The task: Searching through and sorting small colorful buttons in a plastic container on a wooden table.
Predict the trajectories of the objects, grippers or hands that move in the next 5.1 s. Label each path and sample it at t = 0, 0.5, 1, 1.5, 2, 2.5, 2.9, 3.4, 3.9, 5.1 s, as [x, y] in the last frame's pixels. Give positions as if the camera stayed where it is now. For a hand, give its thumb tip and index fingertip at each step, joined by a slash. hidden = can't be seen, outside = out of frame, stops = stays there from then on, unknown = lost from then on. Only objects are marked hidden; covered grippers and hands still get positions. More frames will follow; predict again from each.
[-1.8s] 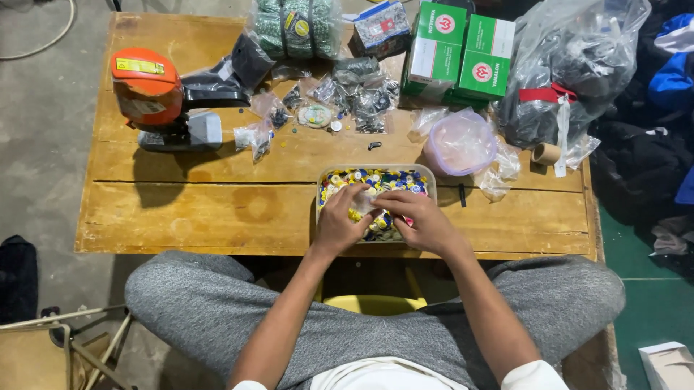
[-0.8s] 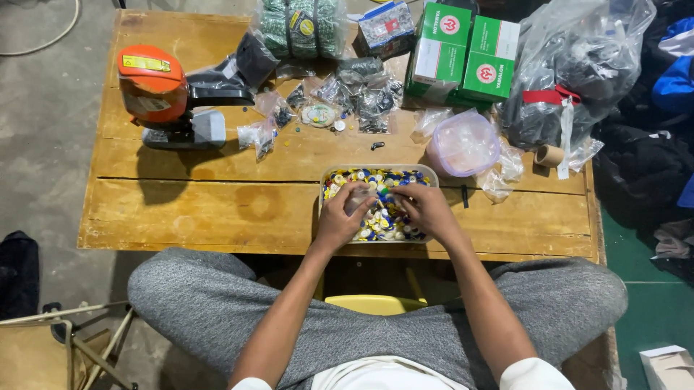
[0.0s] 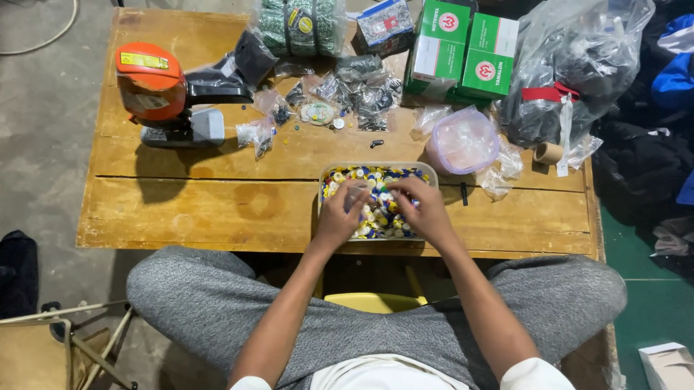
small clear plastic bag: [357, 195] [352, 195] [354, 196] [352, 196] [352, 196] [356, 198] [355, 196] [354, 195] [352, 194] [367, 205]
small dark metal clasp: hidden hidden [387, 205] [410, 194] [466, 196] stops
left hand: [369, 193]/[368, 184] [361, 190]/[358, 181] [365, 195]/[362, 186] [365, 194]/[361, 184] [365, 195]/[360, 186] [373, 200]/[363, 188] [369, 196]/[364, 188] [368, 195]/[363, 186] [362, 192]/[359, 185] [373, 208]/[371, 199]
right hand: [392, 193]/[386, 188] [382, 213]/[381, 209] [384, 203]/[380, 197] [415, 200]/[408, 185] [462, 202]/[466, 191] [464, 193]/[464, 182] [417, 211]/[412, 200] [379, 216]/[371, 191] [414, 193]/[410, 178] [395, 192]/[394, 186]

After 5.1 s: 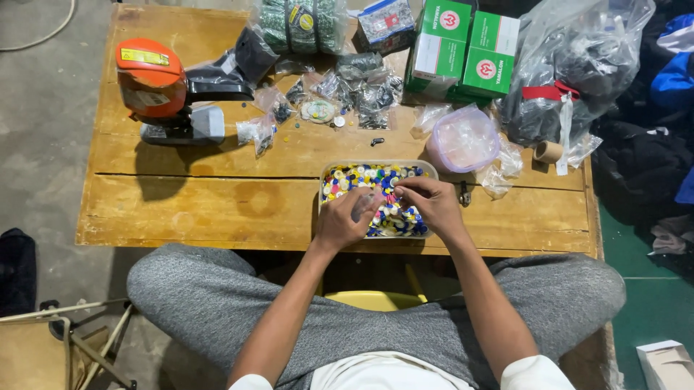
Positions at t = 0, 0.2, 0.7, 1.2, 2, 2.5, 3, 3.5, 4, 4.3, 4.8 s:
left hand: [375, 206]/[373, 197] [378, 214]/[375, 203] [375, 208]/[374, 200] [376, 220]/[381, 202] [382, 233]/[384, 211] [389, 230]/[387, 196] [383, 210]/[371, 190] [381, 205]/[368, 191] [391, 214]/[382, 199] [390, 219]/[384, 205] [391, 217]/[386, 206]
right hand: [397, 190]/[396, 183] [388, 198]/[378, 189] [406, 193]/[400, 182] [382, 208]/[374, 200] [399, 205]/[395, 198] [396, 202]/[390, 196] [416, 202]/[409, 195] [404, 214]/[396, 206] [399, 199]/[390, 192] [395, 203]/[385, 193] [394, 205]/[387, 197]

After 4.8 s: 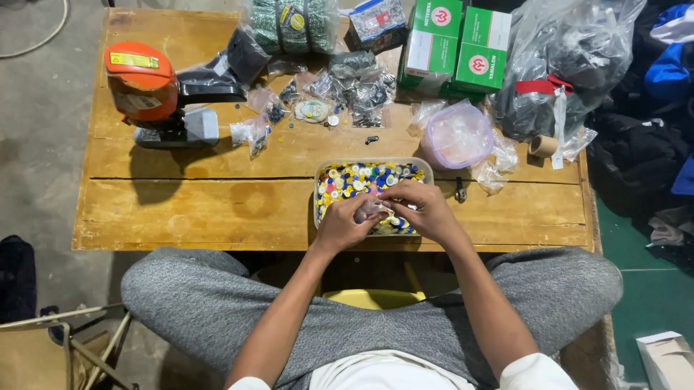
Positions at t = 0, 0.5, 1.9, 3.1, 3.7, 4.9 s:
small clear plastic bag: [371, 209] [363, 202] [364, 197] [374, 202] [359, 198] [371, 204]
left hand: [384, 215]/[379, 204] [384, 208]/[376, 195] [377, 215]/[368, 182] [384, 209]/[378, 196] [371, 195]/[371, 189] [383, 207]/[380, 195]
right hand: [387, 203]/[379, 195] [412, 197]/[403, 193] [405, 209]/[398, 207] [395, 189]/[389, 183] [385, 190]/[382, 172] [389, 196]/[387, 182]

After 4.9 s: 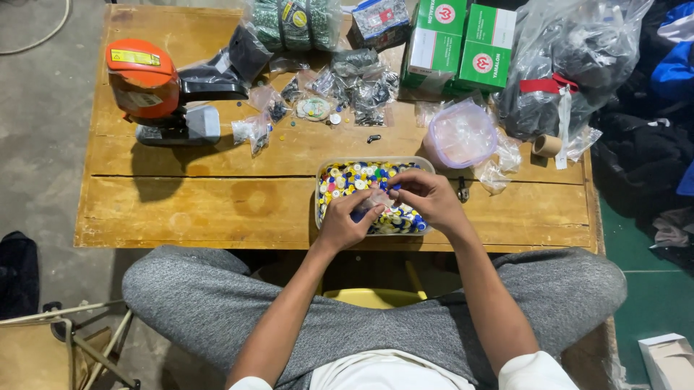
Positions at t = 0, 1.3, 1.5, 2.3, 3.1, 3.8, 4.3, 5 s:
small clear plastic bag: [373, 203] [365, 190] [365, 187] [363, 193] [373, 206] [360, 190] [362, 184] [362, 191]
left hand: [385, 206]/[382, 194] [369, 205]/[363, 182] [375, 207]/[362, 177] [379, 205]/[367, 183] [390, 213]/[382, 194] [372, 194]/[361, 180] [372, 202]/[355, 171] [377, 198]/[364, 178]
right hand: [391, 195]/[390, 180] [417, 183]/[407, 171] [403, 192]/[392, 180] [401, 191]/[391, 175] [386, 196]/[382, 189] [406, 203]/[401, 178] [397, 195]/[394, 185] [398, 185]/[398, 172]

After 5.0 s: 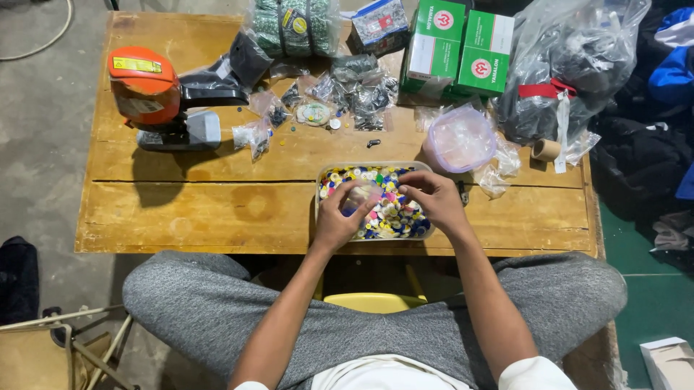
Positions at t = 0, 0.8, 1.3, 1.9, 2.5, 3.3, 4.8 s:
small clear plastic bag: [362, 196] [363, 196] [365, 196] [365, 196] [373, 207] [366, 189] [361, 198]
left hand: [378, 203]/[364, 183] [377, 203]/[367, 183] [375, 208]/[366, 183] [375, 201]/[366, 186] [387, 212]/[383, 191] [377, 208]/[363, 177] [377, 202]/[369, 188]
right hand: [399, 190]/[399, 177] [418, 204]/[413, 203] [397, 209]/[399, 203] [399, 201]/[397, 193] [392, 197]/[391, 187] [399, 206]/[394, 191] [401, 181]/[399, 171]

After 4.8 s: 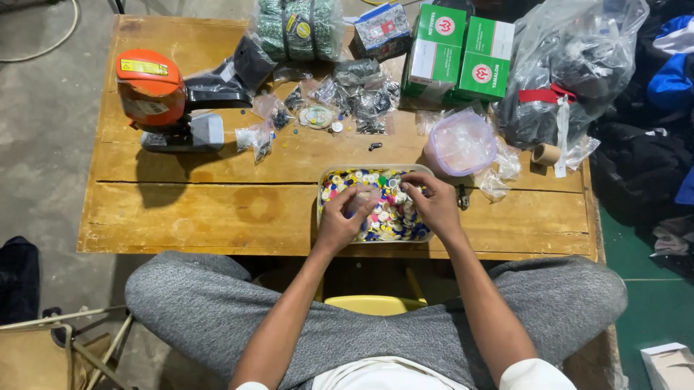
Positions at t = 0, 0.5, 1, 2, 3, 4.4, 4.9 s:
right hand: [402, 184]/[400, 174] [393, 191]/[388, 182] [387, 201]/[383, 189] [400, 188]/[395, 185] [392, 197]/[393, 192] [419, 198]/[412, 192] [401, 217]/[393, 205]

